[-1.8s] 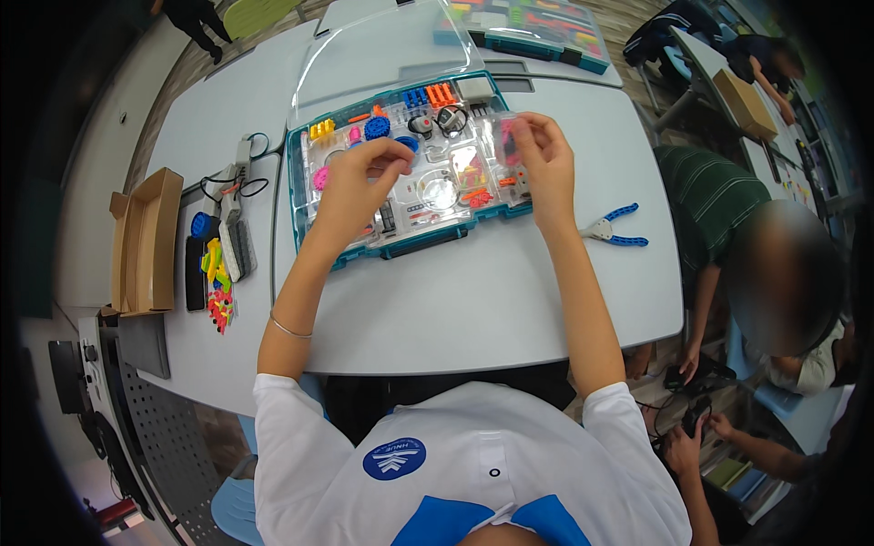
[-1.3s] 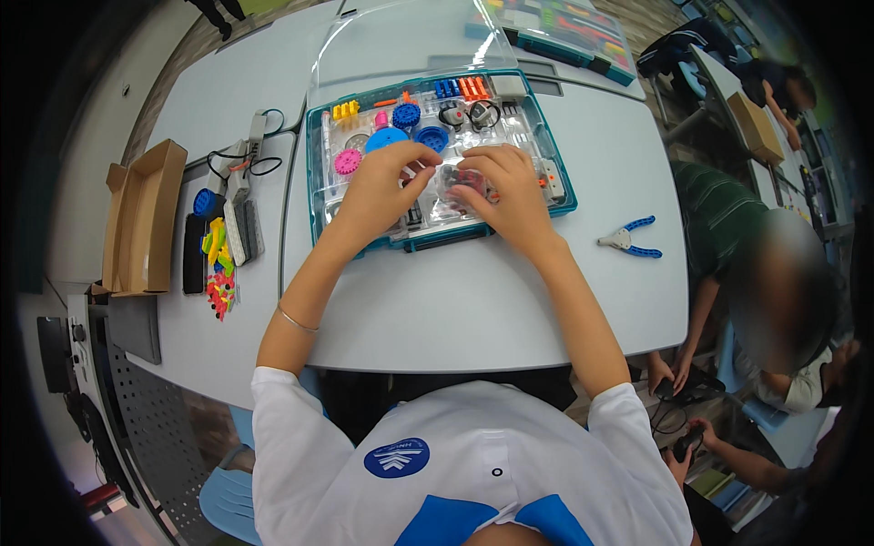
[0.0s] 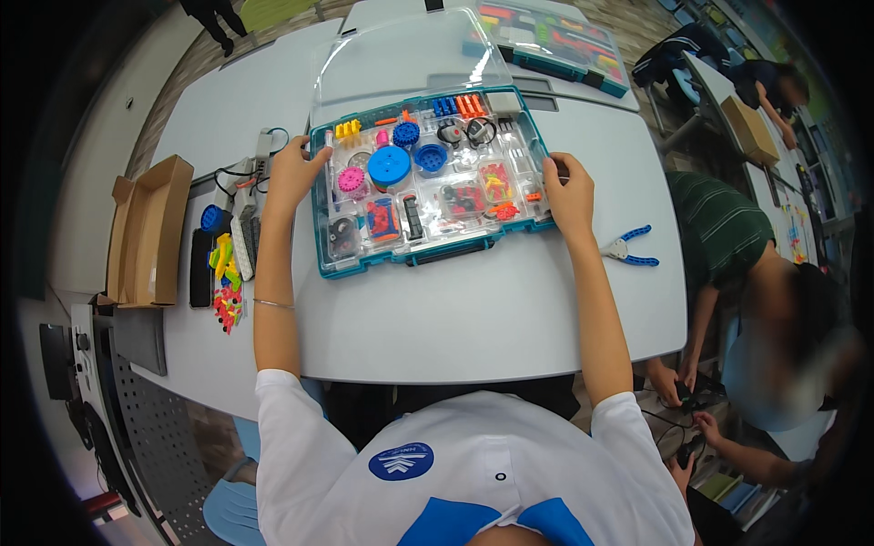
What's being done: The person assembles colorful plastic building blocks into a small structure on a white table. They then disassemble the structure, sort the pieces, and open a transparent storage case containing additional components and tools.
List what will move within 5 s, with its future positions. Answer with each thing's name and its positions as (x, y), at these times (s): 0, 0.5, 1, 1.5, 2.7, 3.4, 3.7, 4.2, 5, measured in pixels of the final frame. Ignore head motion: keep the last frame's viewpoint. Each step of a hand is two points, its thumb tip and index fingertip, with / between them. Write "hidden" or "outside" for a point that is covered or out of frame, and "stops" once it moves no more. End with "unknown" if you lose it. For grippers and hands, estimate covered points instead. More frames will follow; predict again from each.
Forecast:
teal storage case with clear lid: (429, 180) (425, 174) (407, 170) stops
clear plastic bag of small parts: (329, 157) (329, 157) (329, 157) (291, 131) (459, 173) (459, 191) (456, 186) (463, 192) (439, 177)
left hand: (329, 150)/(305, 139) (315, 153)/(307, 143) (305, 141)/(296, 139) (296, 130)/(290, 135) (431, 165)/(435, 131) (434, 174)/(426, 175) (438, 178)/(430, 177) (417, 161)/(434, 176) (385, 135)/(409, 142)
right hand: (546, 160)/(548, 157) (547, 153)/(545, 152) (529, 161)/(529, 151) (518, 165)/(525, 149) (497, 197)/(477, 157) (502, 187)/(466, 172) (498, 194)/(485, 172) (504, 218)/(490, 205) (489, 229)/(464, 212)

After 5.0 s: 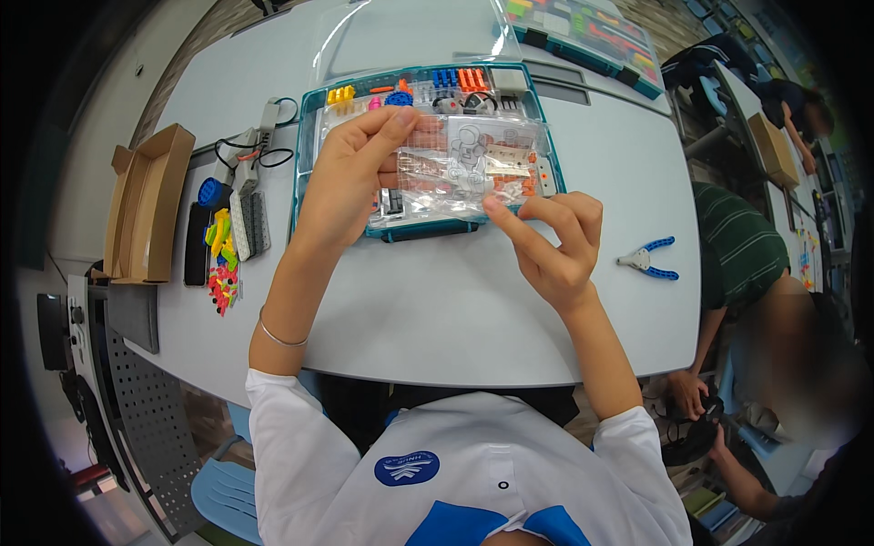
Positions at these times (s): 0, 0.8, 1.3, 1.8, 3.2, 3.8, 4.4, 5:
clear plastic bag of small parts: (467, 167) (474, 167) (472, 167) (472, 168) (321, 129) (321, 124) (321, 119) (313, 107)
left hand: (406, 112)/(433, 122) (402, 114)/(428, 129) (404, 112)/(433, 128) (408, 113)/(438, 130) (313, 140)/(304, 139) (319, 132)/(304, 137) (330, 115)/(311, 117) (332, 109)/(322, 112)
right hand: (511, 226)/(489, 206) (503, 237)/(490, 214) (502, 232)/(487, 214) (502, 230)/(486, 212) (499, 204)/(494, 194) (519, 188)/(526, 163) (544, 182)/(541, 153) (535, 169)/(532, 152)

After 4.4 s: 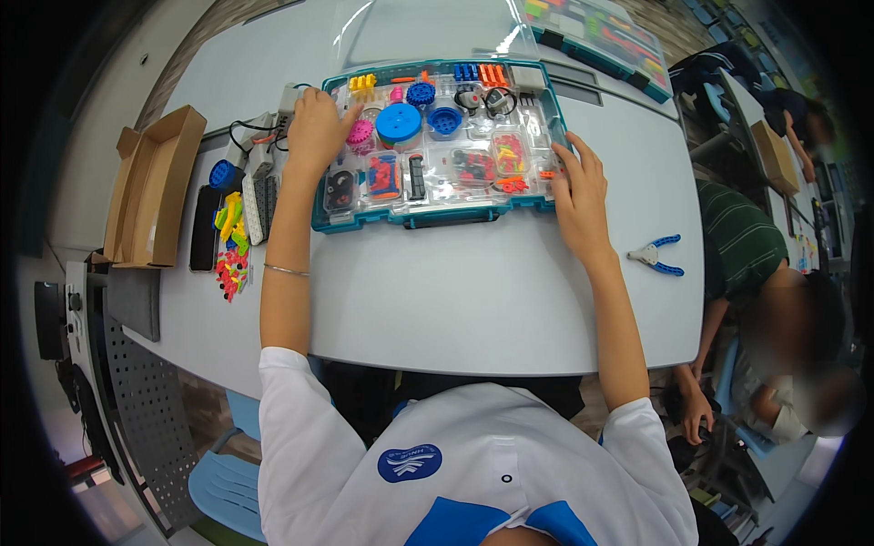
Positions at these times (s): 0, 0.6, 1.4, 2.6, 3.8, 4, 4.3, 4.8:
teal storage case with clear lid: (437, 143) (436, 140) (443, 137) (443, 137) (418, 92) stops
clear plastic bag of small parts: (340, 106) (332, 93) (322, 76) stops
left hand: (349, 103)/(329, 104) (354, 96)/(343, 99) (465, 107)/(454, 93) (460, 108)/(447, 87) (422, 98)/(408, 72) (401, 85)/(392, 63) (211, 189)/(205, 183) (216, 239)/(192, 235)
right hand: (560, 177)/(558, 150) (553, 164)/(550, 148) (557, 156)/(546, 151) (551, 158)/(545, 149) (539, 99)/(527, 89) stops

